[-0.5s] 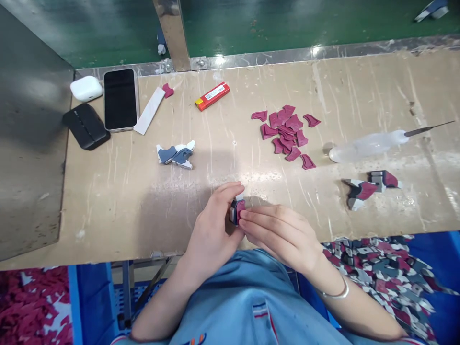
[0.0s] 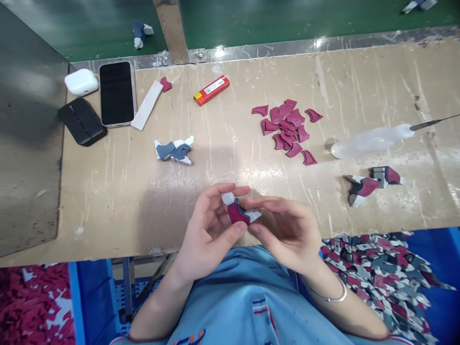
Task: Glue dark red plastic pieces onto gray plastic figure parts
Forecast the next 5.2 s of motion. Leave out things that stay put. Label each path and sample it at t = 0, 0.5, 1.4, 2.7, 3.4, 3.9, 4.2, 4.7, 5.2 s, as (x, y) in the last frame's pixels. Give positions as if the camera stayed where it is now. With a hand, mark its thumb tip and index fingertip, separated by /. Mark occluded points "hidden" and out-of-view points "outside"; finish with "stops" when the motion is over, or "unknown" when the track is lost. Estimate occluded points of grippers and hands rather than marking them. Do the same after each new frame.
gray and white plastic figure part: (239, 210) (235, 211) (251, 207) (262, 243) (262, 244) (262, 244) (263, 243) (264, 251) (279, 239)
dark red plastic piece: (236, 214) (230, 214) (250, 214) (257, 235) (257, 236) (258, 235) (259, 233) (260, 243) (286, 229)
left hand: (249, 220)/(235, 191) (247, 219)/(237, 186) (244, 211)/(212, 204) (264, 251)/(248, 249) (260, 252)/(248, 247) (264, 255)/(247, 248) (259, 249)/(250, 237) (261, 250)/(245, 246) (257, 220)/(269, 236)
right hand: (250, 223)/(256, 211) (243, 224)/(257, 217) (246, 210)/(275, 193) (265, 266)/(253, 238) (263, 267)/(255, 240) (263, 265)/(255, 242) (262, 260)/(258, 240) (254, 265)/(266, 248) (287, 251)/(274, 236)

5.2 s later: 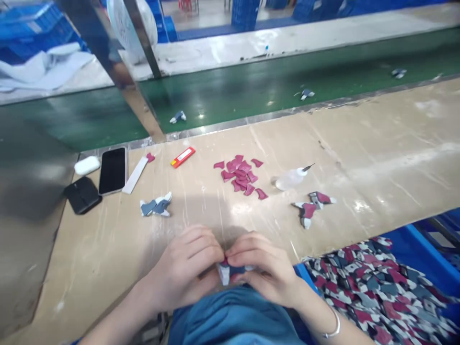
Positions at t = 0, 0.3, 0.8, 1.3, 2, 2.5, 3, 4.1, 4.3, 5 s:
gray and white plastic figure part: (231, 271) (266, 225) (276, 229) (275, 224) (345, 209) (356, 210) stops
dark red plastic piece: (226, 261) (269, 216) hidden hidden hidden (359, 206) stops
gray and white plastic figure part: (307, 94) (307, 94) (307, 94) (307, 94) (307, 94) (307, 94) hidden (228, 269) (211, 258) (199, 255)
clear needle-tip glue bottle: (290, 179) (290, 179) (290, 179) (290, 179) (290, 179) (290, 179) (290, 179) (290, 179) (290, 179) (258, 210)
left hand: (220, 258)/(226, 271) (243, 193)/(239, 182) (204, 133)/(196, 132) (181, 156)/(174, 154) (167, 166)/(163, 167) (162, 211)/(167, 212) (124, 273)/(130, 265) (234, 284)/(232, 256) (223, 266)/(212, 247) (208, 255)/(190, 241)
right hand: (235, 281)/(225, 269) (272, 227)/(267, 223) (289, 227)/(280, 223) (287, 226)/(279, 222) (344, 206)/(341, 200) (212, 115)/(208, 103) unknown

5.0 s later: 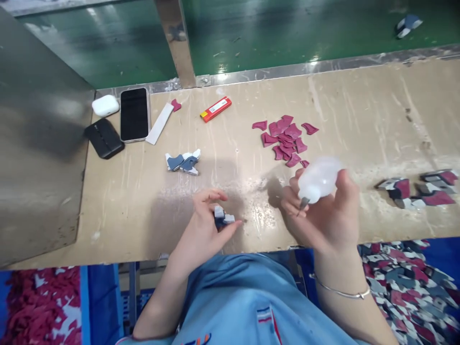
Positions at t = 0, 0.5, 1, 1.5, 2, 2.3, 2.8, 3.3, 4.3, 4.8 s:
gray and white plastic figure part: (222, 218) (223, 215) (234, 211) (234, 211) (233, 212) (231, 211) (232, 212) (232, 213) (225, 212) (234, 209)
dark red plastic piece: (305, 164) (305, 164) (305, 164) (305, 164) (305, 164) (305, 164) (305, 164) (305, 164) (303, 174) (235, 209)
clear needle-tip glue bottle: (318, 180) (288, 193) (297, 207) (291, 210) (290, 221) (300, 219) (298, 211) (302, 212) (387, 171) (387, 171)
left hand: (234, 219)/(219, 202) (225, 213)/(224, 175) (241, 218)/(231, 178) (240, 218)/(232, 178) (234, 221)/(232, 178) (239, 218)/(230, 178) (241, 217)/(231, 178) (239, 218)/(231, 180) (239, 216)/(229, 183) (241, 218)/(232, 180)
right hand: (348, 167)/(304, 179) (305, 186)/(274, 189) (276, 214)/(282, 195) (269, 218)/(276, 197) (272, 233)/(276, 206) (279, 227)/(282, 202) (279, 220)/(281, 195) (292, 218)/(290, 197) (296, 172)/(297, 178) (251, 222)/(234, 214)

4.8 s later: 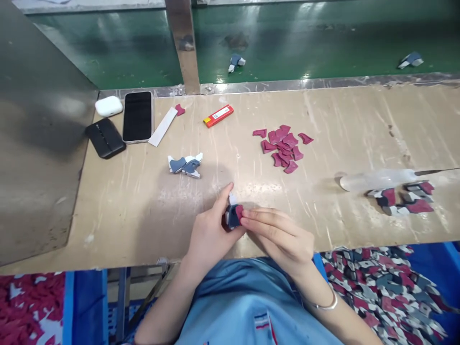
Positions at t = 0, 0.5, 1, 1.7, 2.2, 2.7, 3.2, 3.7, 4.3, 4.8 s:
gray and white plastic figure part: (233, 214) (232, 212) (231, 217) (237, 218) (244, 219) (242, 216) (249, 214) (250, 209) (254, 229) (259, 248)
dark red plastic piece: (239, 212) (234, 216) (227, 218) (232, 219) (241, 225) (238, 226) (247, 222) (248, 217) (248, 225) (252, 242)
left hand: (241, 222)/(233, 184) (239, 230)/(234, 185) (235, 218)/(227, 182) (247, 222)/(231, 200) (250, 233)/(237, 218) (244, 232)/(242, 216) (243, 224)/(238, 214) (241, 218)/(241, 216) (251, 240)/(246, 227) (264, 260)/(240, 258)
right hand: (253, 225)/(239, 216) (240, 224)/(229, 229) (241, 232)/(249, 220) (245, 230)/(258, 234) (243, 225)/(251, 201) (244, 219)/(258, 207) (252, 218)/(266, 208) (248, 207)/(258, 197) (257, 236)/(247, 222) (248, 266)/(250, 247)

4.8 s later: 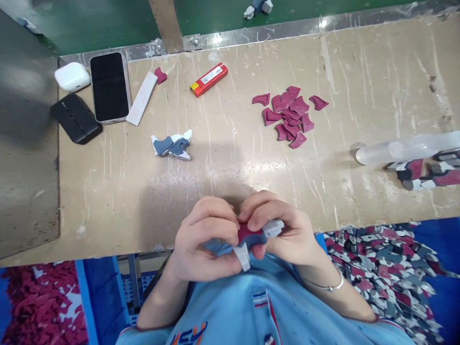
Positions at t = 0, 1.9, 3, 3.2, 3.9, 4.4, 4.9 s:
gray and white plastic figure part: (255, 238) (374, 173) (386, 188) (385, 187) hidden hidden hidden
dark red plastic piece: (247, 231) hidden hidden (395, 188) hidden hidden hidden
gray and white plastic figure part: (259, 8) hidden (211, 168) (214, 185) (212, 184) (218, 189) (230, 192)
clear needle-tip glue bottle: (405, 149) (405, 149) (405, 149) (405, 149) (405, 149) (405, 149) (347, 165)
left hand: (261, 250)/(234, 249) (232, 10)/outside (197, 176)/(190, 170) (199, 192)/(187, 190) (198, 190)/(197, 176) (215, 193)/(211, 170) (240, 201)/(227, 171)
right hand: (242, 260)/(245, 238) (349, 182)/(391, 162) (374, 200)/(376, 194) (372, 181)/(401, 163) (422, 172)/(428, 159) outside/(377, 159) (373, 159)/(322, 162)

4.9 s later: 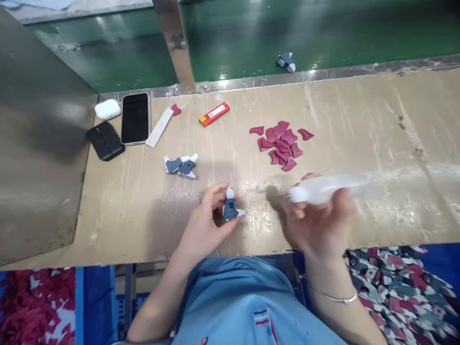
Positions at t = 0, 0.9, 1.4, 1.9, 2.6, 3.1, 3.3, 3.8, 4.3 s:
dark red plastic piece: (305, 134) (305, 134) (305, 134) (305, 134) (305, 134) (305, 134) (305, 129) (241, 208) (234, 208)
clear needle-tip glue bottle: (328, 189) (292, 213) (308, 221) (303, 214) (362, 180) (407, 184) stops
right hand: (345, 185)/(308, 185) (268, 220)/(266, 200) (278, 225)/(277, 204) (272, 220)/(270, 195) (381, 170)/(368, 168) (305, 141)/(300, 137) (302, 127)/(307, 136) (252, 215)/(229, 202) (242, 217)/(226, 205)

